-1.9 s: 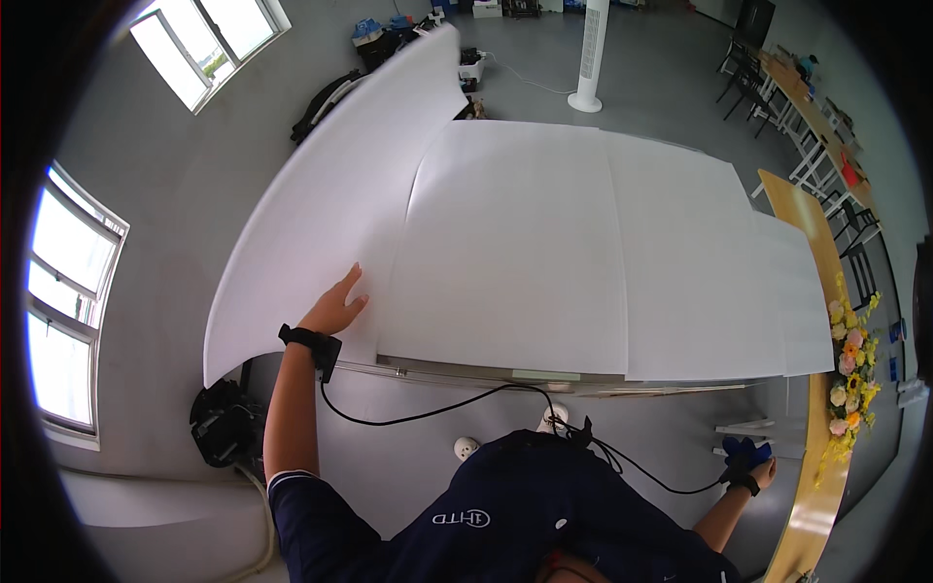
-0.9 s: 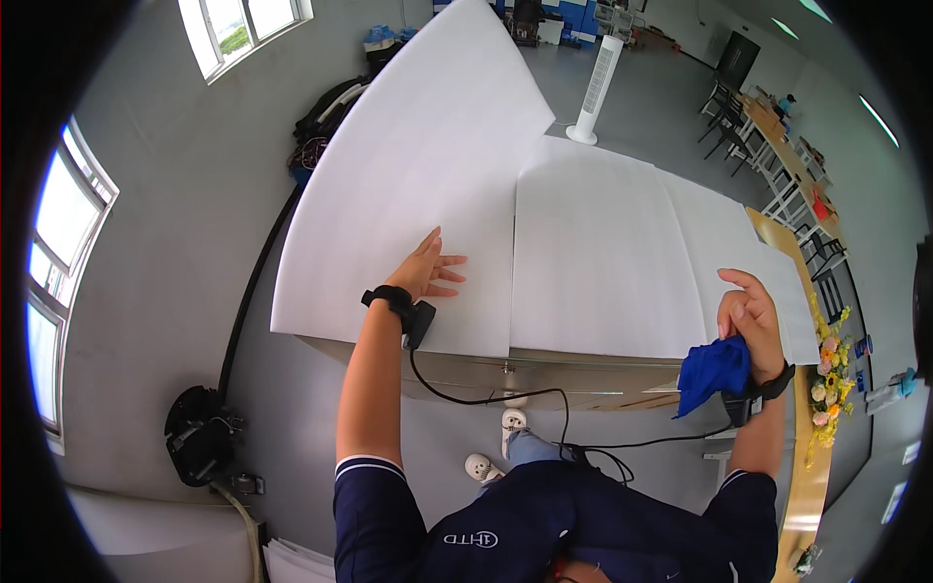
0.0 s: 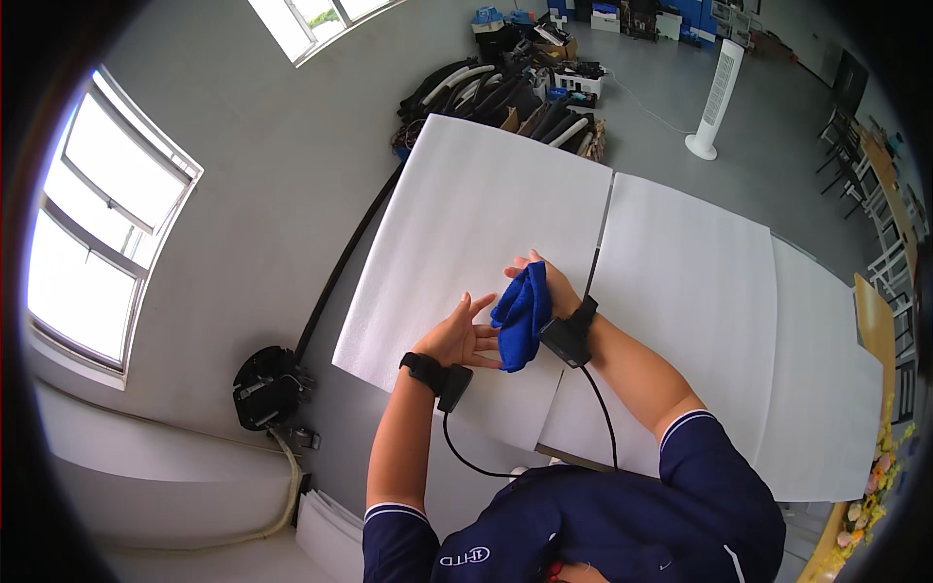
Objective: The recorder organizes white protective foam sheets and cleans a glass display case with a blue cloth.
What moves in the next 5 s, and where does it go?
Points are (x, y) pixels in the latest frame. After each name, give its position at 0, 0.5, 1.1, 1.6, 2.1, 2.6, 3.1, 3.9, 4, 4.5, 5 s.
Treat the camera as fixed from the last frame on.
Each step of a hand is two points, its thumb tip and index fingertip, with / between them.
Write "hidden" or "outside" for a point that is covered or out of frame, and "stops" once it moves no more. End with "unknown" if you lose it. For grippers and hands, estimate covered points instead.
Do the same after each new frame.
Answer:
blue cloth: (520, 315) (495, 322) (506, 321) (507, 320) (501, 322) (502, 330) (472, 360) (393, 356) (359, 352) (394, 311) (393, 338)
white foam sheet: (474, 262) (477, 269) (486, 263) (478, 276) (483, 286) (486, 282) (488, 273) (544, 262) (539, 261) (517, 281) (516, 275)
left hand: (472, 296)/(497, 303) (391, 313)/(365, 296) (372, 307)/(355, 299) (394, 362)/(361, 353) (409, 352)/(379, 350) (421, 354)/(404, 339) (451, 374)/(425, 333) (389, 356)/(399, 339) (358, 351)/(367, 338) (386, 326)/(394, 306) (358, 369)/(398, 349)
right hand: (534, 250)/(515, 262) (514, 260)/(490, 272) (510, 256)/(496, 264) (508, 258)/(493, 258) (494, 278)/(483, 267) (500, 321)/(500, 277) (456, 337)/(466, 330) (430, 303)/(444, 270) (433, 312)/(442, 273) (428, 336)/(435, 292) (423, 353)/(439, 322)

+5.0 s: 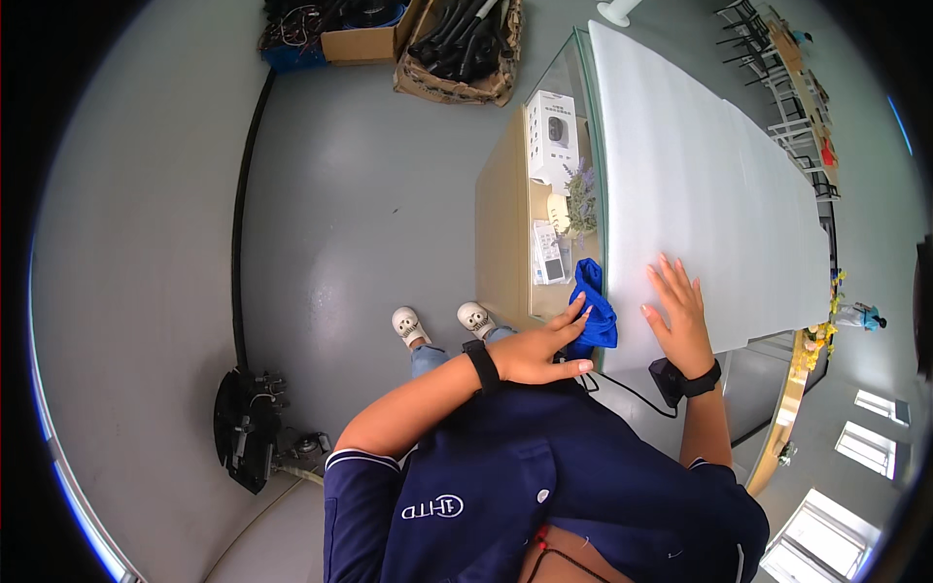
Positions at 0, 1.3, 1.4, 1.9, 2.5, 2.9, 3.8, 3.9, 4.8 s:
blue cloth: (592, 308) (561, 80) (559, 130) (552, 187) (551, 174) (556, 330) (549, 249) (542, 283) (489, 180)
white foam sheet: (671, 197) (800, 294) (791, 265) (693, 190) (684, 187) (670, 196) (667, 200) (674, 190) (674, 190)
left hand: (585, 370)/(586, 316) (568, 111)/(566, 100) (562, 159)/(560, 147) (547, 182)/(543, 169) (553, 182)/(554, 169) (541, 338)/(558, 326) (543, 259)/(550, 236) (535, 282)/(546, 266) (439, 119)/(454, 113)
right hand: (646, 311)/(652, 271) (628, 343)/(656, 319) (630, 346)/(659, 316) (636, 343)/(660, 317) (633, 337)/(656, 314) (630, 326)/(655, 303) (655, 350)/(671, 339) (654, 364)/(671, 354) (502, 187)/(497, 177)

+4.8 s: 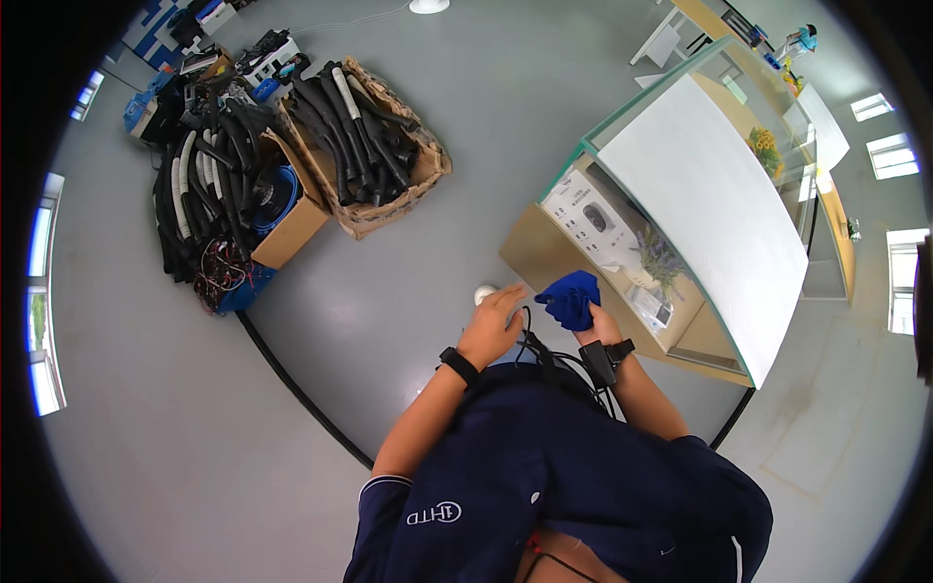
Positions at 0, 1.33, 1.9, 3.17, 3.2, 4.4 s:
blue cloth: (570, 299) (568, 170) (618, 124) (536, 225) (546, 228) (568, 199)
left hand: (521, 313)/(526, 296) (319, 166)/(323, 167) (447, 101)/(447, 104) (508, 42)/(505, 47) (506, 40)/(503, 45) (532, 51)/(531, 56)
right hand: (585, 298)/(573, 291) (571, 170)/(584, 174) (618, 125)/(631, 130) (540, 232)/(547, 235) (546, 224)/(550, 230) (569, 196)/(569, 206)

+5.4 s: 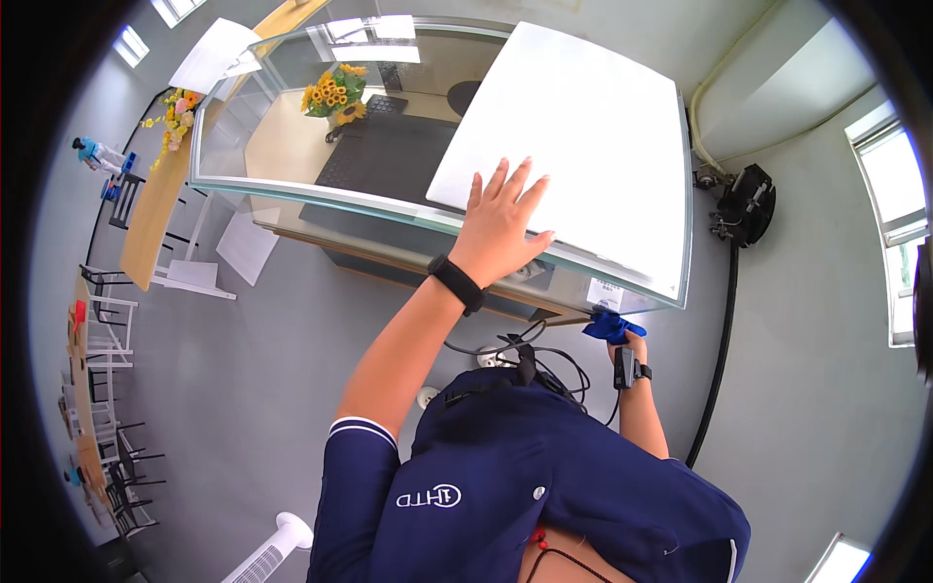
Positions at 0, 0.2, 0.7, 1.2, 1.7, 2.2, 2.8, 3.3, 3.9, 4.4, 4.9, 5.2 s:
blue cloth: (611, 326) (590, 326) (571, 310) (553, 303) (460, 262) (491, 249) (452, 286) (416, 250) (405, 268) (377, 238) (374, 260) (362, 253)
white foam sheet: (576, 146) (575, 147) (579, 144) (180, 247) (338, 481) (314, 475) (286, 402) (271, 357) (268, 373) (269, 359) (265, 369) (272, 390)
left hand: (545, 231)/(540, 185) (545, 245)/(544, 202) (533, 215)/(537, 194) (215, 357)/(210, 354) (357, 558)/(350, 561) (303, 487)/(295, 487) (292, 450)/(284, 449) (271, 395)/(267, 392) (271, 422)/(270, 421) (269, 403)/(270, 401) (266, 426)/(266, 424) (282, 437)/(282, 437)
right hand: (621, 327)/(619, 319) (607, 323)/(604, 320) (586, 308)/(584, 303) (567, 296)/(570, 300) (473, 262)/(476, 268) (515, 244)/(514, 234) (471, 278)/(469, 278) (443, 244)/(445, 237) (420, 258)/(421, 262) (399, 233)/(401, 222) (382, 252)/(384, 249) (373, 242)/(375, 241)

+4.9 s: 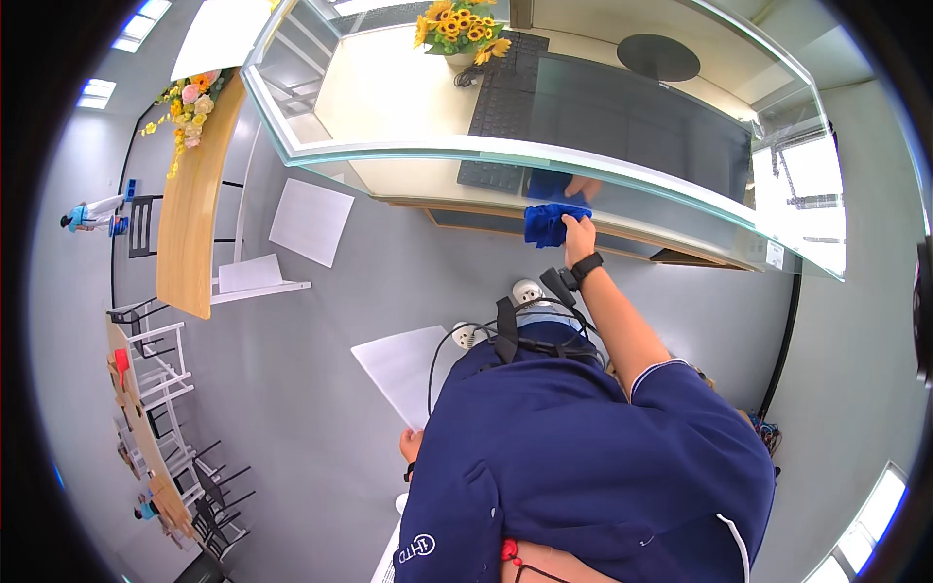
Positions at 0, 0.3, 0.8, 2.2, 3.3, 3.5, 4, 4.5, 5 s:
blue cloth: (551, 224) (543, 219) (530, 203) (469, 214) (417, 199) (381, 162) (401, 190) (349, 185) (322, 179)
white foam sheet: (404, 370) (410, 388) (420, 381) (421, 417) (403, 427) (395, 425) (383, 405) (339, 367) (322, 313)
left hand: (418, 432)/(415, 428) (432, 435)/(429, 434) (443, 433)/(440, 430) (443, 466)/(437, 464) (434, 476)/(432, 476) (421, 459)/(421, 460) (407, 448)/(407, 450) (353, 401)/(353, 401) (341, 369)/(335, 367)
right hand: (561, 214)/(561, 210) (558, 205)/(557, 204) (551, 190)/(544, 183) (475, 203)/(473, 202) (422, 184)/(419, 185) (402, 153)/(395, 147) (406, 184)/(411, 183) (359, 186)/(361, 185) (330, 194)/(327, 186)

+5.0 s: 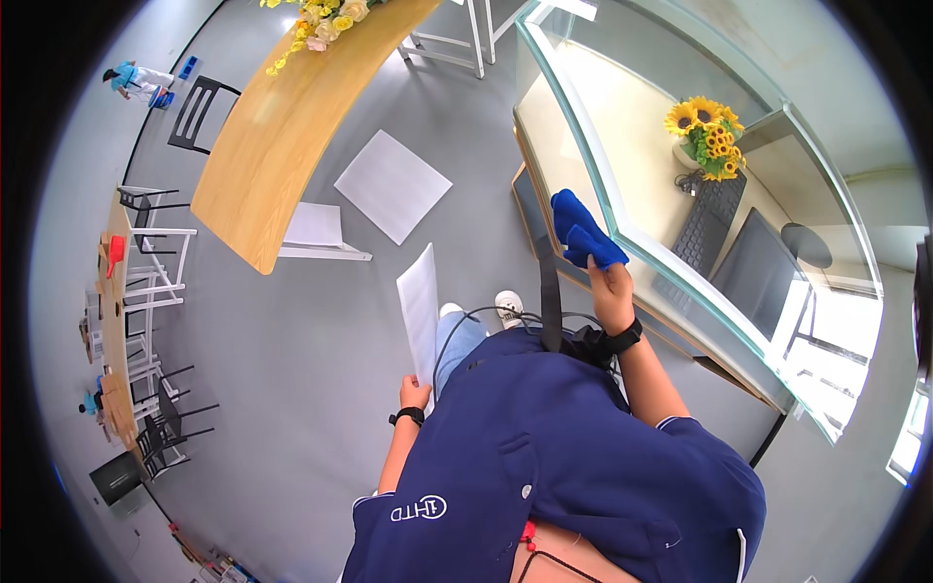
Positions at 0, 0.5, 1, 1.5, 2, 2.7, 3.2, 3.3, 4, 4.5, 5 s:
blue cloth: (583, 233) (575, 183) (557, 224) (561, 192) (541, 131) (528, 56) (525, 138) (523, 133) (509, 118) (455, 76) (438, 57)
white foam sheet: (420, 313) (389, 287) (358, 260) (354, 252) (344, 269) (357, 181) (318, 117) (331, 123) (333, 121) (321, 95) (321, 95)
left hand: (426, 383)/(415, 375) (386, 336)/(384, 336) (339, 308)/(338, 308) (338, 295)/(338, 297) (331, 321)/(332, 325) (319, 224)/(323, 215) (251, 181)/(253, 170) (250, 192)/(253, 183) (273, 202)/(269, 207) (329, 124)/(337, 116) (426, 55)/(442, 55)
right hand: (590, 259)/(586, 245) (585, 204)/(580, 193) (564, 223)/(566, 227) (582, 193)/(574, 196) (547, 129)/(555, 133) (537, 70)/(540, 73) (530, 131)/(530, 131) (527, 129)/(528, 129) (517, 120)/(517, 120) (477, 78)/(470, 57) (464, 73)/(483, 43)

